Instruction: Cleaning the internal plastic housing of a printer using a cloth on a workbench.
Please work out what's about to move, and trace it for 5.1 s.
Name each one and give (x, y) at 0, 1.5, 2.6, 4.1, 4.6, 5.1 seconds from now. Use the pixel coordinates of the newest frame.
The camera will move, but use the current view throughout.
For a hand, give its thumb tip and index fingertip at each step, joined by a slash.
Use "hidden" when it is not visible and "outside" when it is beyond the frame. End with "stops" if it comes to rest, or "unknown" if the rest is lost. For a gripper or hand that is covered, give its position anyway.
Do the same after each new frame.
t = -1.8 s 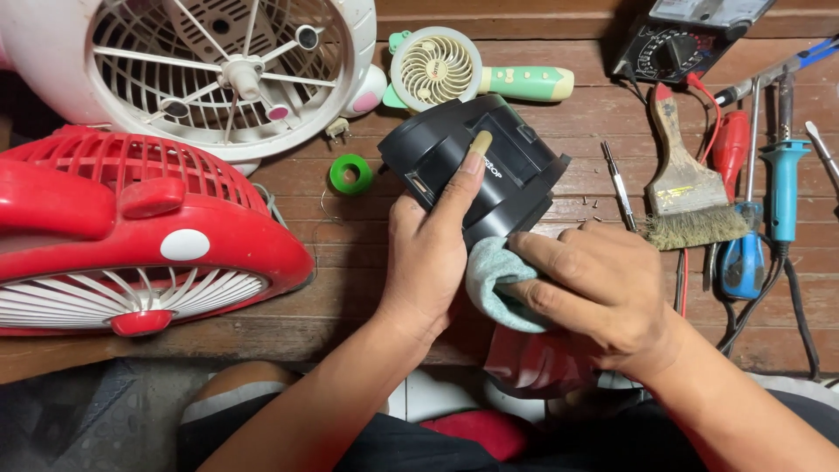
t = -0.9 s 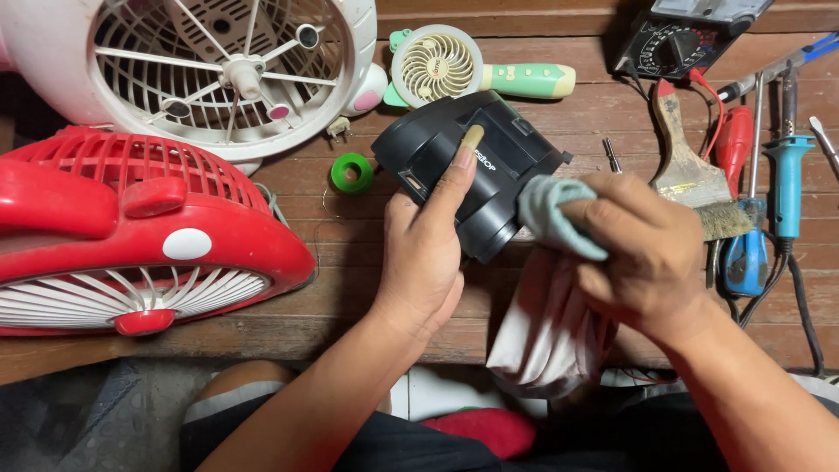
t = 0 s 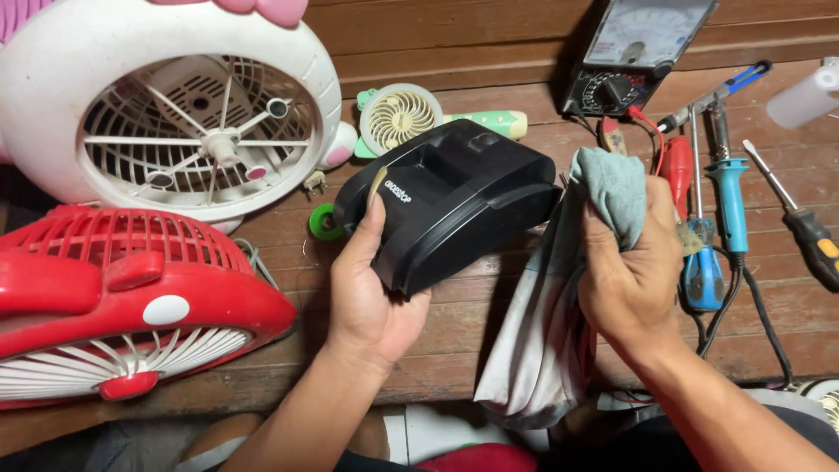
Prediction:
black plastic printer housing: (443, 199) (445, 185) (424, 193) (480, 213) (481, 173) (458, 187)
light blue and white cloth: (561, 269) (538, 288) (541, 279) (547, 323) (544, 312) (534, 311)
left hand: (376, 199)/(399, 169) (366, 204)/(368, 158) (344, 190)/(383, 165) (353, 181)/(393, 192) (379, 214)/(356, 155) (438, 232)/(426, 194)
right hand: (593, 203)/(591, 179) (545, 247)/(529, 234) (571, 216)/(554, 217) (564, 214)/(550, 205) (581, 190)/(540, 190) (551, 186)/(525, 199)

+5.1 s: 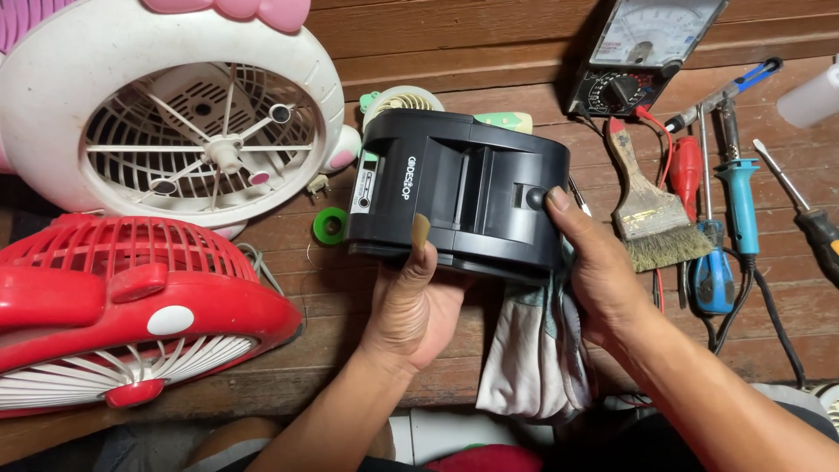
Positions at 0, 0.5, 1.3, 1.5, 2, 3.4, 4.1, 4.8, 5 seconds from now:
black plastic printer housing: (459, 194) (422, 185) (402, 170) (406, 173) (423, 194) (421, 197) (429, 198) (436, 198) (426, 197)
light blue and white cloth: (537, 321) (568, 283) (553, 298) (556, 298) (528, 313) (538, 310) (539, 314) (513, 317) (504, 319)
left hand: (438, 241)/(426, 201) (417, 219)/(423, 186) (362, 205)/(382, 171) (380, 207)/(396, 176) (430, 224)/(422, 189) (411, 219)/(415, 190) (418, 221)/(427, 191) (384, 218)/(402, 191) (371, 220)/(385, 189)
right hand: (554, 194)/(528, 206) (583, 196)/(583, 197) (544, 242)/(547, 257) (559, 253)/(564, 270) (511, 261)/(502, 261) (538, 251)/(561, 279) (528, 254)/(522, 255) (504, 294)/(523, 283) (514, 295)/(497, 284)

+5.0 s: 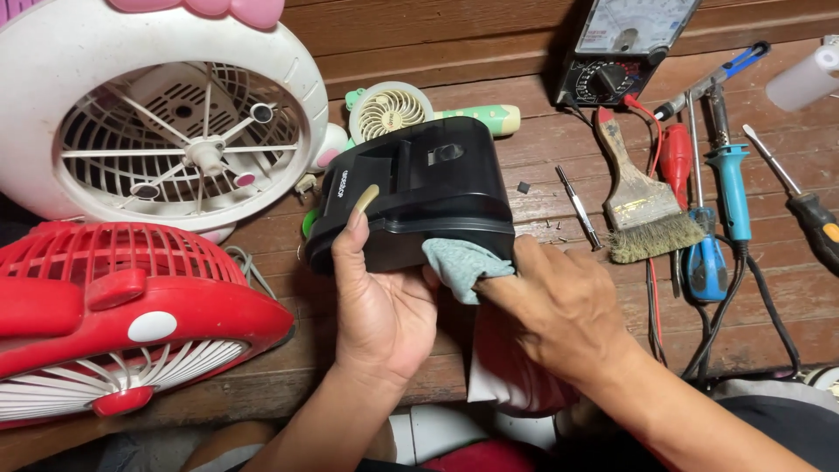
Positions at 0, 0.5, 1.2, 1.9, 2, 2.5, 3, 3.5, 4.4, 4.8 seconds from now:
black plastic printer housing: (413, 194) (407, 183) (412, 193) (412, 212) (437, 215) (465, 228) (506, 236) (479, 239) (489, 258) (411, 176)
light blue and white cloth: (496, 315) (537, 289) (509, 314) (531, 305) (527, 323) (537, 347) (550, 351) (550, 344) (559, 333) (580, 277)
left hand: (357, 219)/(372, 187) (324, 211)/(356, 182) (355, 221)/(364, 188) (467, 271)/(461, 230) (482, 279)/(473, 235) (525, 310)/(528, 267) (381, 382)/(493, 260) (371, 220)/(408, 191) (457, 249)/(481, 215) (396, 192)/(404, 164)
right hand: (505, 291)/(487, 280) (553, 270)/(576, 286) (529, 286)/(528, 286) (560, 238)/(541, 226) (564, 229)/(527, 205) (570, 215)/(519, 218) (626, 210)/(582, 197) (589, 203)/(554, 203) (565, 168)/(549, 190) (604, 180)/(611, 201)

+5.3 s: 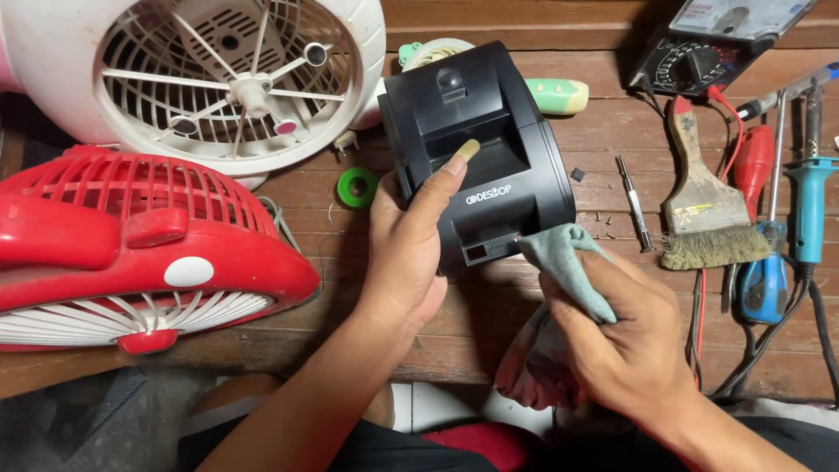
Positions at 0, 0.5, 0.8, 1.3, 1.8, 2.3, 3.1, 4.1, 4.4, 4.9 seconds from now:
black plastic printer housing: (477, 155) (476, 130) (459, 131) (491, 137) (465, 144) (497, 165) (446, 148) (505, 178) (497, 181) (512, 159)
light blue and white cloth: (548, 299) (516, 298) (512, 298) (516, 300) (524, 301) (510, 321) (509, 310) (564, 332) (557, 331) (571, 315)
left hand: (459, 164)/(452, 141) (457, 178)/(438, 134) (459, 190)/(418, 145) (467, 190)/(449, 146) (443, 186)/(430, 145) (489, 197)/(456, 170) (449, 188)/(409, 164) (448, 190)/(449, 161) (428, 183)/(446, 160) (479, 186)/(444, 171)
right hand: (559, 286)/(549, 296) (506, 296)/(508, 323) (514, 305)/(490, 294) (507, 308)/(504, 336) (525, 303)/(509, 281) (547, 333)/(502, 290) (509, 317)/(481, 281) (546, 259)/(582, 241) (550, 257)/(581, 248) (576, 222)/(572, 240)

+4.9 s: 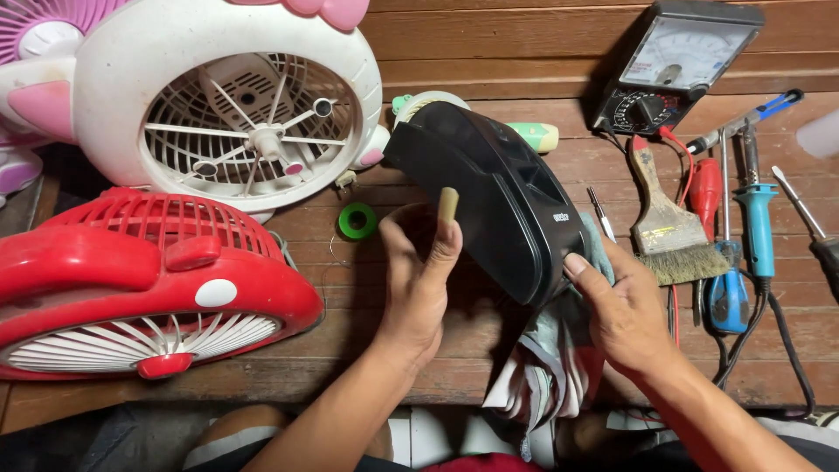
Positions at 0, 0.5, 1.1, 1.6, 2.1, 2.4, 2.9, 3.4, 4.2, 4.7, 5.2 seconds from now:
black plastic printer housing: (492, 197) (442, 227) (424, 223) (391, 208) (407, 214) (411, 216) (431, 221) (435, 221) (423, 221) (450, 239) (451, 238)
light blue and white cloth: (553, 334) (560, 322) (549, 327) (518, 365) (557, 330) (545, 336) (575, 313) (553, 331) (534, 288) (553, 341) (552, 348)
left hand: (463, 220)/(433, 208) (395, 205)/(426, 184) (440, 234)/(406, 188) (383, 211)/(383, 176) (404, 227)/(380, 186) (424, 226)/(390, 184) (366, 206)/(426, 180) (362, 194)/(434, 169) (343, 196)/(409, 164) (373, 201)/(420, 180) (372, 200)/(419, 182)
right hand: (552, 250)/(550, 266) (551, 256)/(562, 283) (564, 291)/(541, 307) (530, 322)/(496, 330) (590, 298)/(553, 313) (565, 291)/(534, 315) (614, 260)/(587, 247) (543, 267)/(537, 239) (529, 311)/(529, 286) (546, 273)/(537, 241) (554, 269)/(541, 237)

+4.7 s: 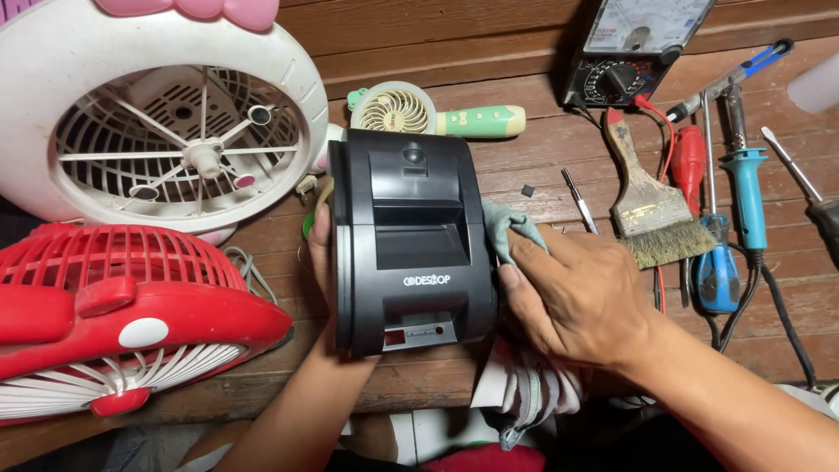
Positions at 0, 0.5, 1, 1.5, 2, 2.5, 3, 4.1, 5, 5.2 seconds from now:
black plastic printer housing: (412, 239) (411, 239) (400, 231) (379, 240) (416, 259) (412, 273) (425, 281) (505, 277) (481, 230) (490, 234)
light blue and white cloth: (518, 344) (517, 350) (535, 345) (555, 347) (546, 337) (556, 319) (561, 312) (539, 233) (568, 298) (553, 342)
left hand: (324, 207)/(373, 180) (321, 207)/(370, 182) (401, 246)/(451, 224) (376, 238)/(412, 228) (374, 257)/(411, 243) (388, 275)/(439, 254) (377, 314)/(439, 282) (505, 370)/(485, 190) (505, 309)/(428, 160) (505, 313)/(436, 169)
right hand: (507, 271)/(497, 237) (515, 266)/(501, 231) (522, 276)/(511, 252) (535, 260)/(525, 237) (543, 230)/(537, 209) (559, 222)/(562, 248) (571, 223)/(560, 250) (556, 260)/(530, 247) (576, 255)/(580, 234) (522, 275)/(572, 262)

